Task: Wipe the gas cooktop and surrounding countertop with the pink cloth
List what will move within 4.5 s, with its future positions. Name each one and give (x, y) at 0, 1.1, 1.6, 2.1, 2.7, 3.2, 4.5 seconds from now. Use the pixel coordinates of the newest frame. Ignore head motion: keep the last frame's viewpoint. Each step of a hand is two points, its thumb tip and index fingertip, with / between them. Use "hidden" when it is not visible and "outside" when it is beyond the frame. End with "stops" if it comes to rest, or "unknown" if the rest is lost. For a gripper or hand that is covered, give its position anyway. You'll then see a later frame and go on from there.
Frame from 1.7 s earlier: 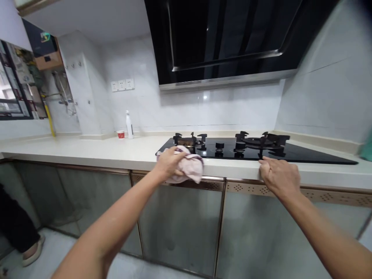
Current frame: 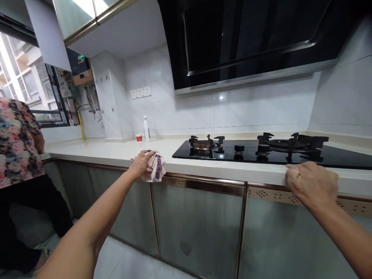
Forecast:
pink cloth: (154, 167) (234, 176) (149, 167) (185, 168) (228, 175) (166, 166) (236, 193)
left hand: (152, 170)/(156, 153) (232, 183)/(239, 156) (145, 170)/(146, 152) (178, 173)/(181, 153) (216, 181)/(224, 161) (161, 169)/(163, 154) (218, 204)/(211, 186)
right hand: (293, 167)/(288, 169) (293, 168)/(290, 169) (295, 168)/(288, 168) (292, 166)/(290, 168) (294, 168)/(291, 168) (292, 166)/(289, 168) (243, 199)/(241, 191)

